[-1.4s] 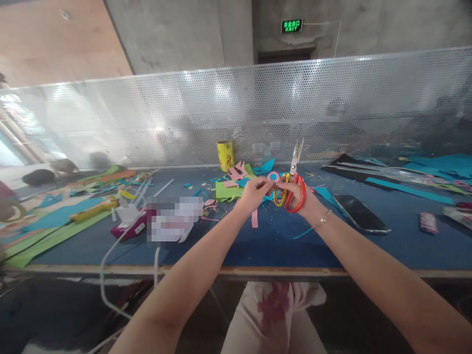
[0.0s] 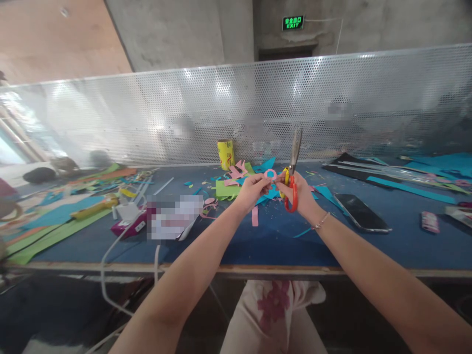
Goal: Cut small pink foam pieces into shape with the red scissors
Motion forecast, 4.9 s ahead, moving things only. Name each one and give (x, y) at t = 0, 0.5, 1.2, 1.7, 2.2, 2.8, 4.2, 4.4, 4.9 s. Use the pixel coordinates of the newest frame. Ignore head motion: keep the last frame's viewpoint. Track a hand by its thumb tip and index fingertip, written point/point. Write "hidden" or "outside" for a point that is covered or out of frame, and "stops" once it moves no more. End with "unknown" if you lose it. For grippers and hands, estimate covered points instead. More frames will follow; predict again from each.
red and yellow handled scissors: (292, 173) (276, 187) (275, 187) (275, 187) (274, 187) (296, 171) (293, 172) stops
small pink foam piece with blue circle: (270, 175) (254, 164) (257, 165) (257, 165) (257, 165) (269, 174) stops
left hand: (273, 179)/(269, 185) (255, 165)/(254, 175) (259, 167)/(257, 176) (259, 166)/(257, 176) (257, 167)/(258, 175) (272, 178)/(270, 186) (276, 179)/(272, 190) (275, 179)/(272, 190) (272, 177)/(270, 189)
right hand: (272, 185)/(280, 182) (264, 195)/(276, 198) (265, 194)/(275, 200) (265, 192)/(275, 199) (266, 192)/(275, 200) (275, 181)/(283, 180) (276, 182)/(284, 180) (277, 183)/(282, 179) (281, 181)/(285, 177)

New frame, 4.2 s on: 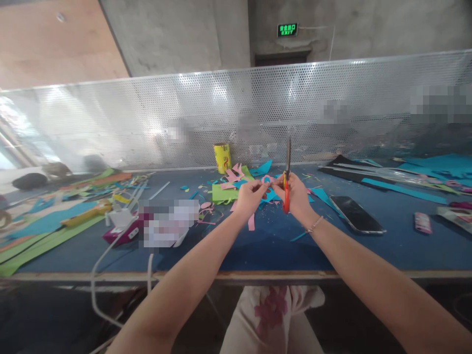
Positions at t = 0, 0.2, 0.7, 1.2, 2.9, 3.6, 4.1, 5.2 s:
red and yellow handled scissors: (288, 175) (284, 177) (284, 176) (284, 177) (280, 193) (274, 183) stops
small pink foam piece with blue circle: (267, 181) (266, 181) (264, 180) (263, 179) (251, 170) (252, 170) (252, 172) (252, 174)
left hand: (271, 182)/(268, 194) (271, 182)/(267, 193) (267, 181)/(266, 192) (266, 180)/(265, 187) (255, 174)/(255, 180) stops

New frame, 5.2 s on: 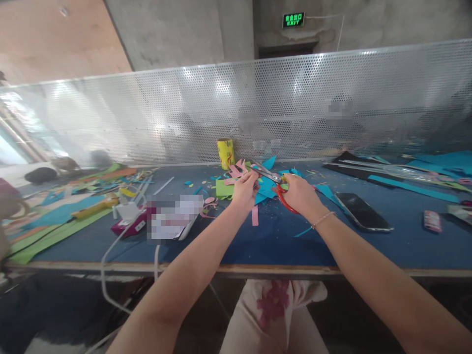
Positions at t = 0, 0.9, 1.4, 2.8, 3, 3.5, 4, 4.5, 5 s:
red and yellow handled scissors: (277, 179) (276, 179) (278, 181) (286, 178) (283, 179) (289, 175) (277, 188) stops
small pink foam piece with blue circle: (256, 169) (256, 169) (254, 170) (274, 182) (273, 182) (271, 185) (256, 170) stops
left hand: (260, 173)/(259, 176) (258, 174)/(258, 176) (258, 173)/(258, 176) (274, 187)/(270, 189) (273, 184)/(270, 186) (278, 183)/(271, 188) (261, 171)/(257, 173) (258, 171)/(251, 169) (255, 172)/(252, 166)
right hand: (275, 189)/(279, 181) (275, 189)/(281, 182) (274, 188)/(282, 185) (272, 186)/(279, 186) (271, 188)/(277, 187) (274, 182)/(280, 182) (267, 191)/(279, 197) (265, 190)/(275, 199) (268, 189)/(276, 199)

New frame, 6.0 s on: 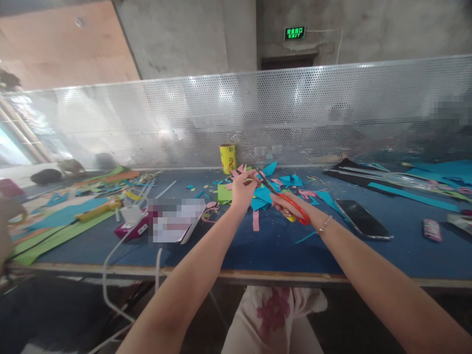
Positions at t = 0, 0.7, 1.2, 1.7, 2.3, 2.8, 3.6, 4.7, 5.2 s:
red and yellow handled scissors: (277, 193) (277, 193) (279, 193) (278, 193) (279, 193) (278, 192) (278, 192) hidden (294, 178)
small pink foam piece with blue circle: (258, 176) (258, 175) (259, 176) (259, 176) (259, 176) (258, 175) (259, 174) (258, 175) (271, 183)
left hand: (258, 180)/(259, 174) (259, 179)/(258, 171) (260, 178)/(258, 177) (258, 180)/(258, 177) (259, 180)/(258, 177) (258, 178)/(257, 177) (261, 178)/(257, 178) (260, 177)/(255, 178) (273, 186)/(265, 186)

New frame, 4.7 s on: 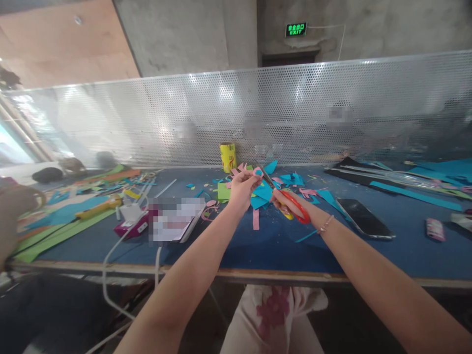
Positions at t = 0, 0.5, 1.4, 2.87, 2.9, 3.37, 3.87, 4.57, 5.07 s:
small pink foam piece with blue circle: (258, 173) (271, 181) (273, 181) (275, 183) (275, 183) (275, 182) stops
left hand: (261, 175)/(255, 177) (274, 185)/(266, 184) (276, 186)/(268, 185) (279, 188)/(274, 186) (279, 188)/(274, 186) (277, 186)/(272, 187) stops

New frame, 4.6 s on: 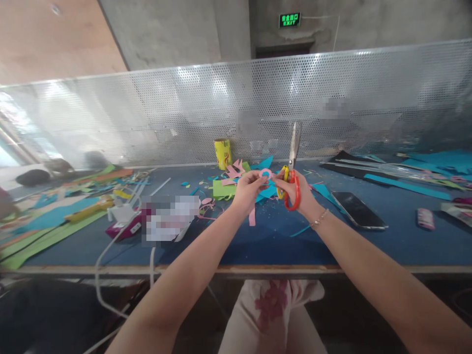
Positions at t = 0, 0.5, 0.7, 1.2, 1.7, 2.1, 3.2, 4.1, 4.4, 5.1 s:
red and yellow handled scissors: (291, 169) (293, 169) (293, 169) (292, 169) (292, 170) (291, 171) (275, 184) stops
small pink foam piece with blue circle: (265, 174) (267, 176) (266, 176) (267, 176) (268, 176) (268, 177) (253, 169) stops
left hand: (270, 177)/(265, 179) (272, 178)/(267, 179) (272, 177)/(267, 179) (273, 178)/(266, 180) (273, 178)/(268, 180) (273, 178)/(269, 180) (256, 170)/(253, 170) (257, 173)/(252, 173) stops
right hand: (271, 182)/(278, 180) (271, 180)/(279, 179) (271, 179)/(279, 178) (272, 179)/(279, 178) (272, 181)/(279, 179) (273, 181)/(279, 180) (266, 194)/(278, 196) (262, 192)/(278, 200) stops

